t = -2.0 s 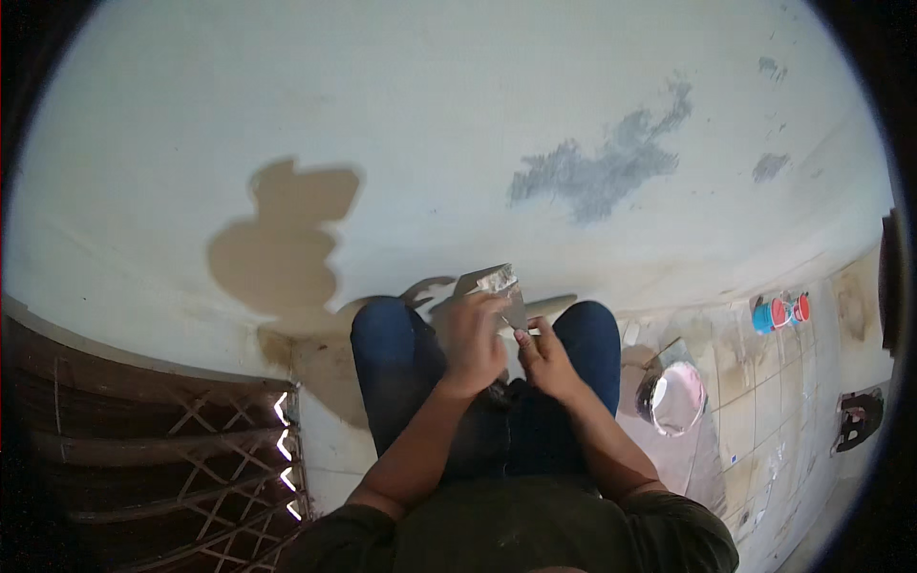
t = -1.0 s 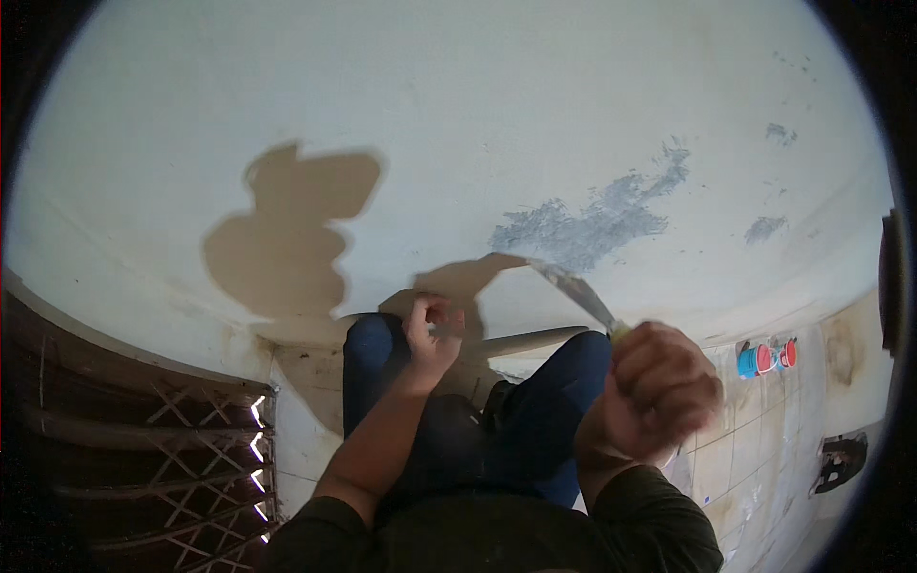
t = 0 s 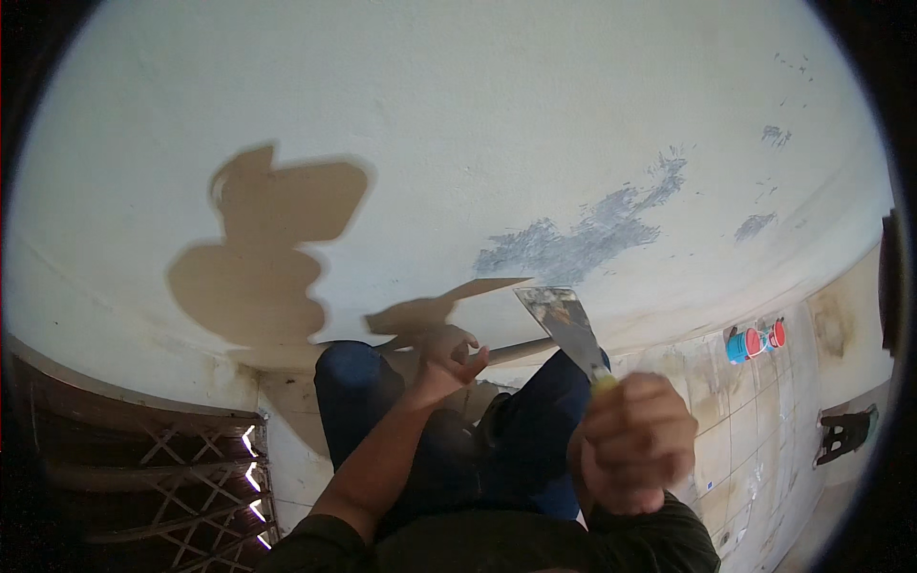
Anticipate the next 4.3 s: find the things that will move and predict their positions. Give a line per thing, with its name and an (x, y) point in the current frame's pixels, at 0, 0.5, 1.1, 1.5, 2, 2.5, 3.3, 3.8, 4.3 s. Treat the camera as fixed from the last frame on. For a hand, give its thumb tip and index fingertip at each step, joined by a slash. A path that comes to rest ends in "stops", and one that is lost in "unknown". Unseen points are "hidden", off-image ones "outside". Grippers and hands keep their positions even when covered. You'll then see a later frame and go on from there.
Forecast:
metal putty knife with pale yellow handle: (585, 355) (578, 359) (573, 358) (577, 325) (574, 321) (583, 366) (586, 359) (554, 334) (582, 392)
left hand: (482, 348)/(471, 347) (478, 344)/(468, 343) (479, 342)/(469, 342) (478, 342)/(468, 343) (477, 344)/(467, 347) (474, 341)/(466, 346) (473, 338)/(463, 343) (484, 350)/(474, 348) (477, 374)/(466, 362)
right hand: (628, 472)/(601, 442) (649, 431)/(617, 438) (634, 412)/(609, 425) (633, 441)/(600, 426) (627, 432)/(595, 415) (599, 460)/(593, 459) (578, 492)/(579, 461) (606, 511)/(576, 463) (598, 489)/(580, 462)

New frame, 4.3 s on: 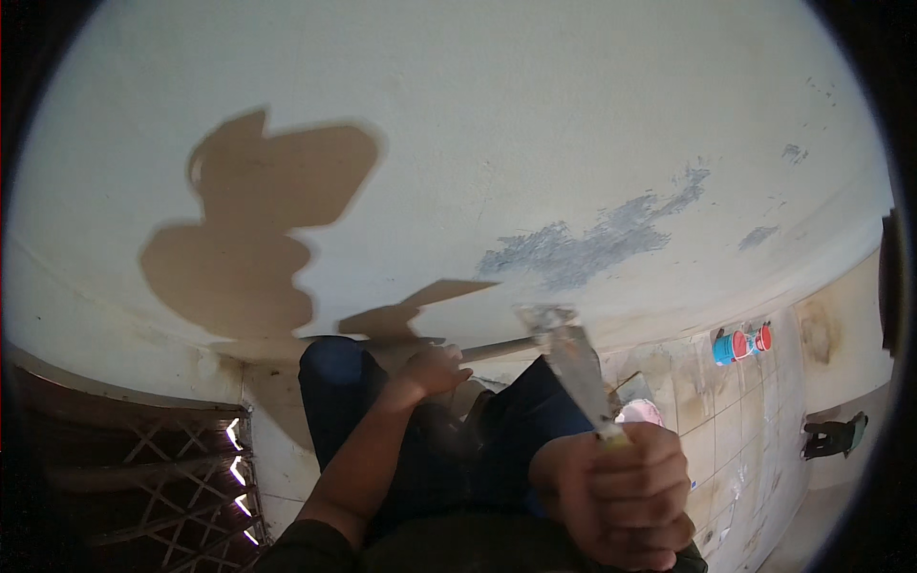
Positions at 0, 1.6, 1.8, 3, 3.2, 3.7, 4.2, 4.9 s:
metal putty knife with pale yellow handle: (590, 401) (579, 334) (586, 356) (571, 342) (529, 411) (462, 356) (478, 395) (540, 325)
left hand: (468, 372)/(457, 359) (477, 386)/(464, 364) (475, 382)/(462, 358) (476, 383)/(464, 371) (455, 365)/(444, 357) (434, 329)/(466, 347) (499, 400)/(492, 399) (500, 503)/(515, 395)
right hand: (607, 500)/(587, 472) (581, 432)/(585, 439) (565, 386)/(575, 407) (583, 418)/(572, 414) (514, 403)/(516, 407) (461, 360)/(467, 345) (466, 357)/(469, 352) (436, 389)/(439, 383)

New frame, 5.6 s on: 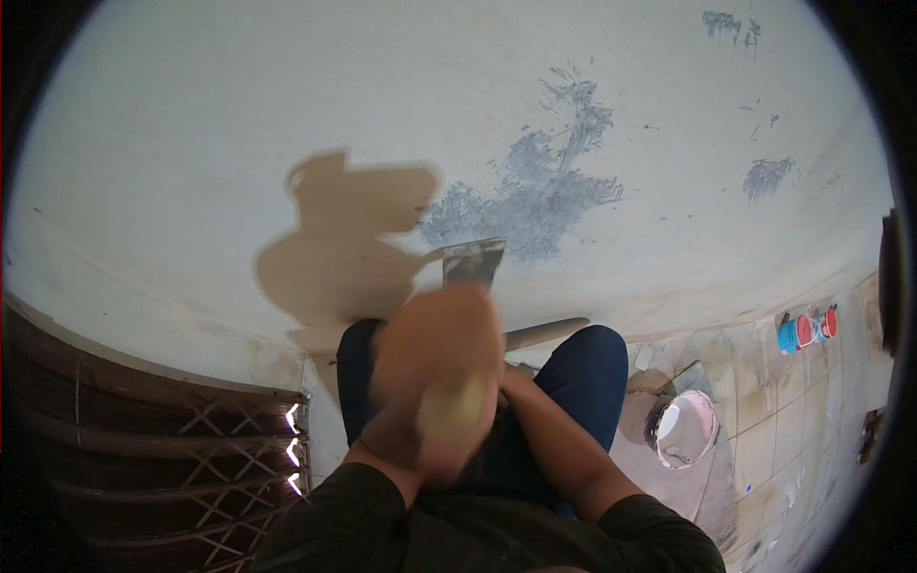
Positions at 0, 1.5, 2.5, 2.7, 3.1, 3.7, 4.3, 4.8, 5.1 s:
metal putty knife with pale yellow handle: (466, 284) (476, 292) (487, 309) (489, 341) (477, 346) (492, 337) (477, 392) (498, 390) (524, 386)
left hand: (508, 394)/(509, 361) (419, 404)/(457, 342) (501, 354)/(489, 332) (553, 397)/(521, 394) (525, 483)/(515, 411) (539, 396)/(517, 380) (500, 396)/(493, 381) (520, 446)/(534, 415) (488, 397)/(483, 365)
right hand: (455, 376)/(463, 368) (462, 377)/(467, 371) (469, 373)/(472, 357) (469, 362)/(472, 346) (474, 371)/(474, 356) (476, 376)/(476, 362) (491, 348)/(499, 345) (495, 389)/(487, 386) (529, 370)/(521, 383)

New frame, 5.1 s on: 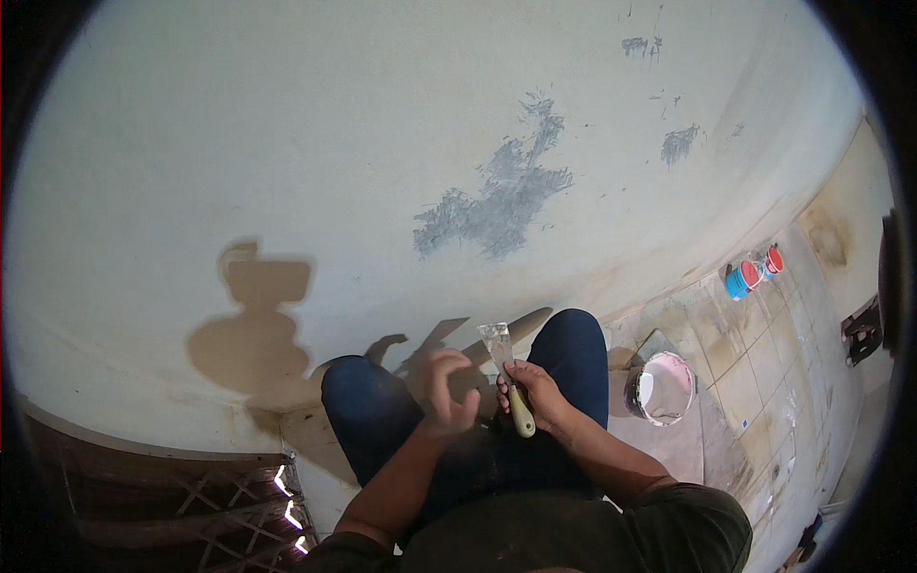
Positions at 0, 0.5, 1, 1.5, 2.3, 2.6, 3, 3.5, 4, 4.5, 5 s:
metal putty knife with pale yellow handle: (509, 378) (488, 385) (470, 371) (490, 295) (486, 333) (476, 315) (472, 315) (477, 304) (482, 318) (454, 327) (458, 326)
left hand: (484, 392)/(470, 364) (474, 365)/(478, 358) (445, 349)/(458, 346) (442, 346)/(443, 342) (480, 392)/(461, 375) (493, 400)/(481, 382) (496, 395)/(497, 384) (502, 392)/(499, 368) (493, 402)/(486, 387) (494, 399)/(497, 392) (492, 402)/(494, 396)
right hand: (509, 363)/(505, 377) (489, 373)/(483, 388) (476, 385)/(471, 395) (485, 317)/(494, 300) (479, 347)/(488, 334) (480, 322)/(480, 321) (471, 330)/(460, 328) (467, 318)/(465, 311) (476, 341)/(468, 332) (457, 348)/(455, 353) (459, 346)/(452, 352)

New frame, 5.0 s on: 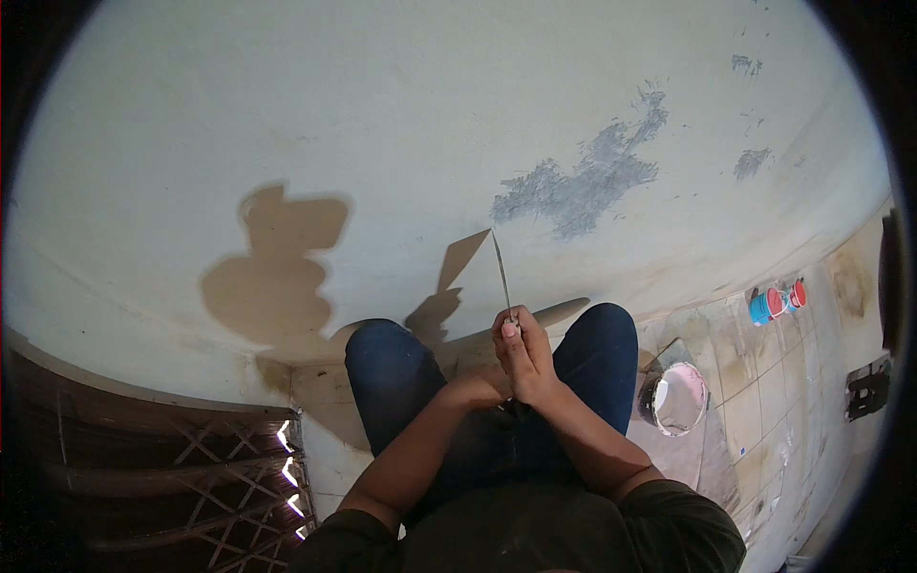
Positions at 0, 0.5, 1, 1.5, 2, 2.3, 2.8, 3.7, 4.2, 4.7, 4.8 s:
metal putty knife with pale yellow handle: (509, 304) (507, 307) (510, 312) (529, 305) (519, 300) (516, 304) (520, 314) (518, 300) (517, 304) (513, 313) (519, 317)
left hand: (522, 385)/(522, 379) (526, 380)/(531, 368) (515, 380)/(514, 373) (518, 383)/(509, 367) (528, 377)/(521, 365) (527, 375)/(520, 366) (523, 362)/(520, 356) stops
right hand: (509, 325)/(497, 330) (510, 327)/(499, 336) (510, 328)/(503, 340) (534, 322)/(520, 335) (522, 321)/(513, 331) (515, 323)/(516, 331) (520, 331)/(519, 342) (518, 319)/(511, 332) (516, 319)/(515, 331) (512, 333)/(514, 345) (517, 334)/(520, 344)

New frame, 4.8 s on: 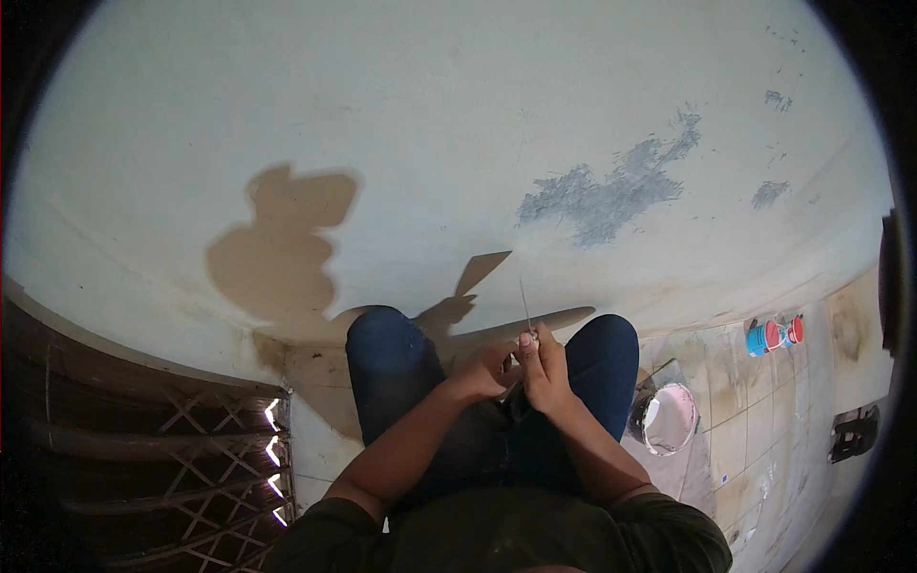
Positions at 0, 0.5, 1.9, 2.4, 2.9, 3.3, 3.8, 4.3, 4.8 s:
metal putty knife with pale yellow handle: (527, 318) (528, 307) (512, 293) (510, 283) (503, 316) (506, 312) (504, 315) (515, 267) (505, 351)
left hand: (523, 364)/(518, 358) (516, 357)/(512, 348) (502, 270)/(501, 285) (501, 237)/(503, 251) (498, 279)/(493, 308) (501, 287)/(513, 311) (501, 289)/(511, 311) (505, 228)/(522, 267) (492, 324)/(493, 326)
right hand: (524, 335)/(525, 345) (525, 326)/(522, 335) (515, 297)/(513, 306) (508, 302)/(492, 319) (511, 329)/(491, 350) (508, 326)/(483, 339) (504, 329)/(481, 351) (517, 287)/(488, 308) (521, 369)/(526, 364)

